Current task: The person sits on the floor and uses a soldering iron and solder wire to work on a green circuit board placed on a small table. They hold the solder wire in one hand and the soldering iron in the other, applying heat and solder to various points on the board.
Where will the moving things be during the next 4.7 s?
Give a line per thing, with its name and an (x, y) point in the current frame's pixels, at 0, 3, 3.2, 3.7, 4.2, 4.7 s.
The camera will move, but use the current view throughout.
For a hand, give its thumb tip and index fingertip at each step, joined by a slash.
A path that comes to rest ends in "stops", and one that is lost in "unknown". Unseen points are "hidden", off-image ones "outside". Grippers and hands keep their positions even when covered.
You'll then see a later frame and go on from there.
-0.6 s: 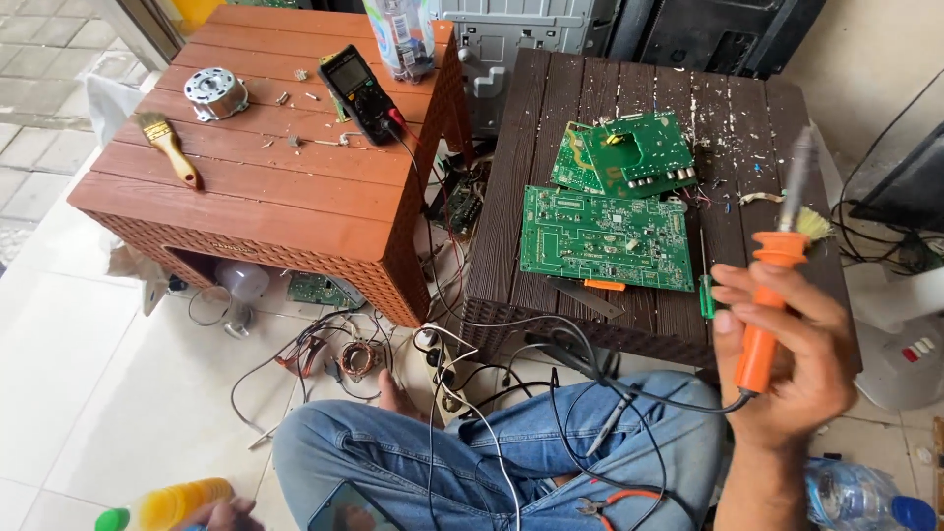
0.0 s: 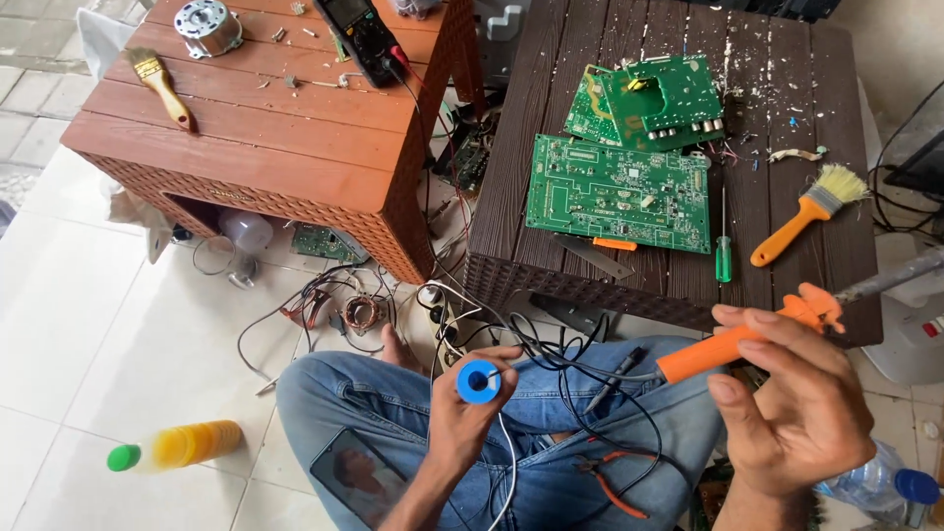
orange-handled soldering iron: (799, 314) hidden hidden hidden hidden (811, 293)
blue spool of solder wire: (478, 382) (657, 439) (610, 493) (546, 465) (494, 442) (425, 391)
left hand: (515, 376)/(516, 374) (692, 476)/(703, 444) (682, 527)/(662, 515) unknown

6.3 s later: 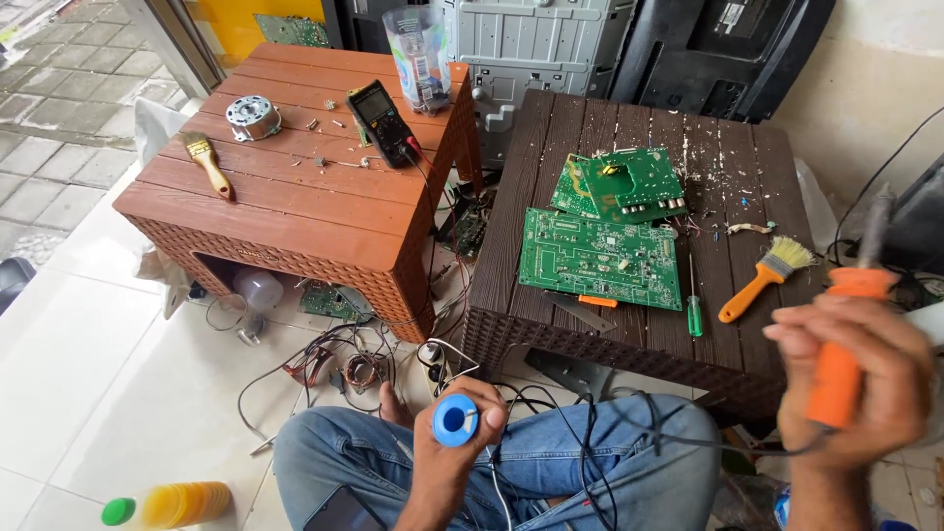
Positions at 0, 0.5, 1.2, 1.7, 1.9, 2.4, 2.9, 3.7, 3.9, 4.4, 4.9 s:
orange-handled soldering iron: (858, 289) (797, 220) (720, 183) (707, 201) stops
blue spool of solder wire: (454, 420) (433, 283) (503, 203) (553, 177) (593, 168) (595, 182) (606, 199) (611, 213) (611, 216) (615, 220) (618, 223)
left hand: (505, 411)/(503, 422) (475, 273)/(471, 273) (541, 197)/(534, 207) (594, 175)/(585, 179) (634, 173)/(626, 175) (634, 184)/(626, 186) (639, 203)/(634, 201) (643, 221)/(637, 214) (643, 223)/(637, 217) stops
right hand: (805, 331)/(831, 315) (903, 231)/(845, 202) (781, 123)/(733, 162) (770, 143)/(721, 181) (779, 146)/(732, 184) (768, 140)/(728, 180) (761, 142)/(724, 182) stops

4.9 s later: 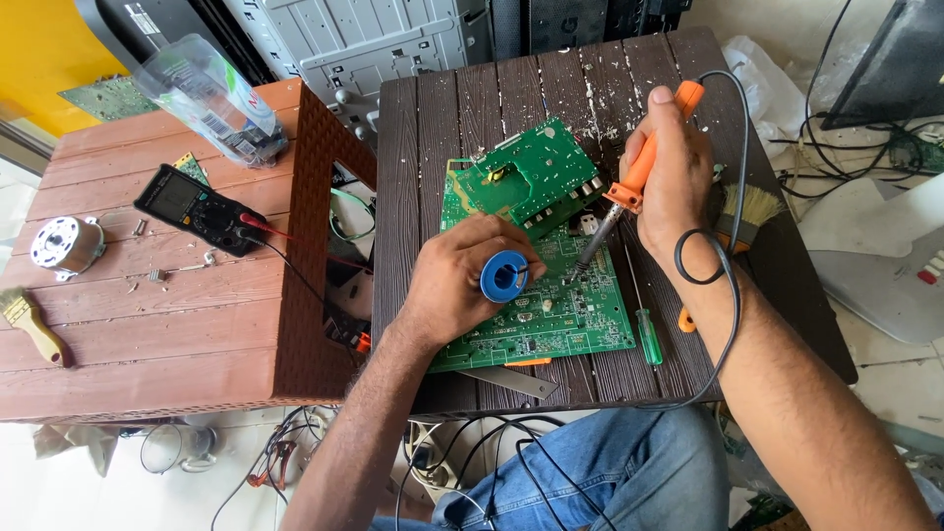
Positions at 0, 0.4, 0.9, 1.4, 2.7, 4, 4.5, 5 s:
blue spool of solder wire: (504, 276) (505, 276) (508, 276) (506, 276) (511, 278) (526, 281) stops
left hand: (544, 270)/(532, 261) (546, 272)/(536, 263) (548, 270)/(536, 261) (549, 271)/(538, 262) (551, 275)/(542, 266) (567, 279)/(556, 269) stops

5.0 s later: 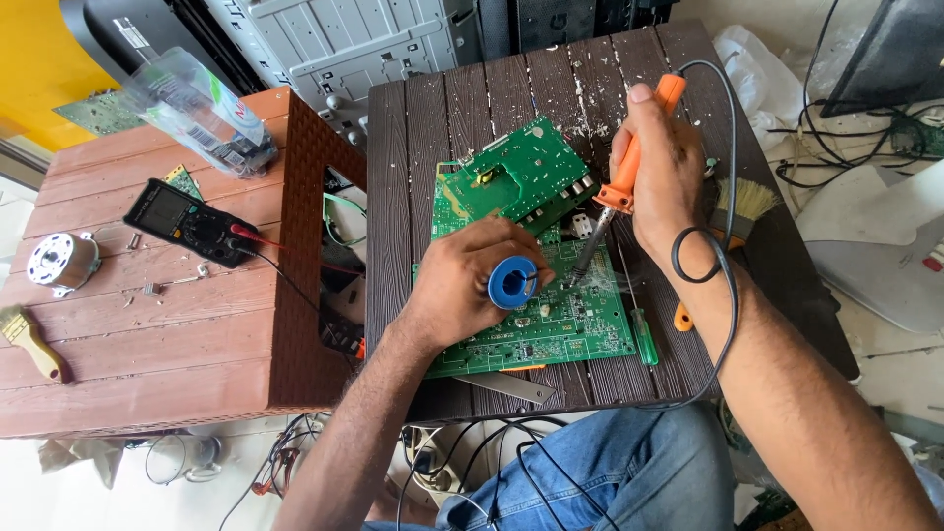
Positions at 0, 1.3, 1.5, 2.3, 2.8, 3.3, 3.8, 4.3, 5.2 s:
orange-handled soldering iron: (619, 192) (619, 192) (618, 191) (621, 201) (630, 325) (624, 351) (623, 351) (633, 361) (702, 409)
blue spool of solder wire: (512, 282) (500, 277) (471, 268) (474, 271) (470, 273) (479, 270) (481, 271) (482, 273) (363, 321)
left hand: (552, 279)/(540, 271) (542, 277)/(531, 266) (518, 263)/(510, 253) (513, 265)/(499, 257) (505, 270)/(495, 263) (509, 272)/(499, 263) (507, 271)/(494, 264) (508, 274)/(497, 264) (414, 310)/(408, 308)
right hand: (637, 95)/(616, 159) (640, 95)/(618, 159) (642, 92)/(619, 157) (642, 104)/(626, 164) (662, 325)/(660, 317) (657, 382)/(654, 352) (656, 387)/(655, 353) (669, 403)/(669, 364) (805, 430)/(715, 418)

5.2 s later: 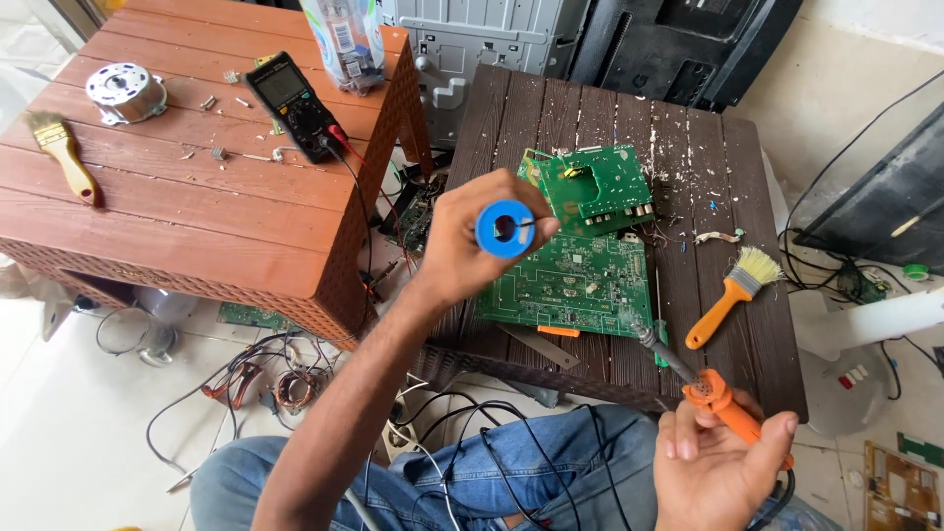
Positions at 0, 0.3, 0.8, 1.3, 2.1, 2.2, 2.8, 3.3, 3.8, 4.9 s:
orange-handled soldering iron: (712, 395) (719, 416) (499, 413) (120, 430) (50, 450) (61, 437) (301, 339) (654, 311) (790, 354) (677, 320)
blue spool of solder wire: (504, 229) (407, 386) outside outside outside outside outside outside (428, 383) (496, 302)
left hand: (558, 232)/(545, 231) (467, 380)/(463, 383) outside outside outside outside outside outside (477, 373)/(465, 372) (532, 282)/(520, 281)
right hand: (791, 423)/(722, 404) (788, 449)/(723, 430) (546, 448)/(523, 403) (147, 423)/(143, 407) (52, 440)/(55, 443) (61, 431)/(65, 428) (333, 344)/(317, 341) (679, 352)/(669, 335) (831, 375)/(809, 365) (703, 327)/(706, 321)

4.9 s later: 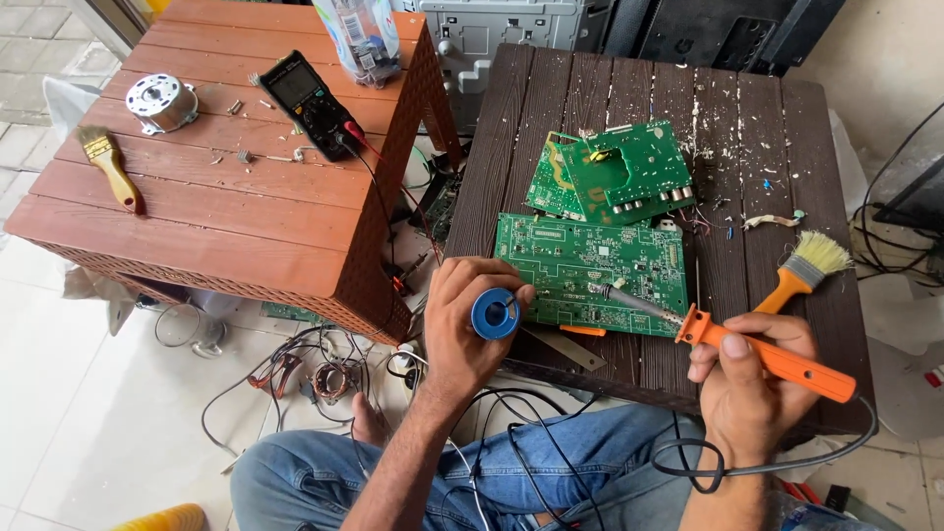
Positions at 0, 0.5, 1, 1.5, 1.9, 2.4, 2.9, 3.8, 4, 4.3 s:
orange-handled soldering iron: (704, 329) (700, 331) (688, 285) (698, 300) (719, 331) (710, 328) (701, 325) stops
blue spool of solder wire: (496, 313) (487, 316) (501, 312) (544, 325) (504, 304) (522, 302) (530, 307) stops
left hand: (534, 292)/(522, 290) (522, 292)/(513, 295) (526, 293)/(517, 285) (580, 312)/(571, 294) (545, 278)/(533, 286) (560, 281)/(547, 284) (567, 284)/(555, 282) stops
right hand: (732, 338)/(739, 330) (735, 341)/(736, 332) (717, 327)/(719, 326) unknown

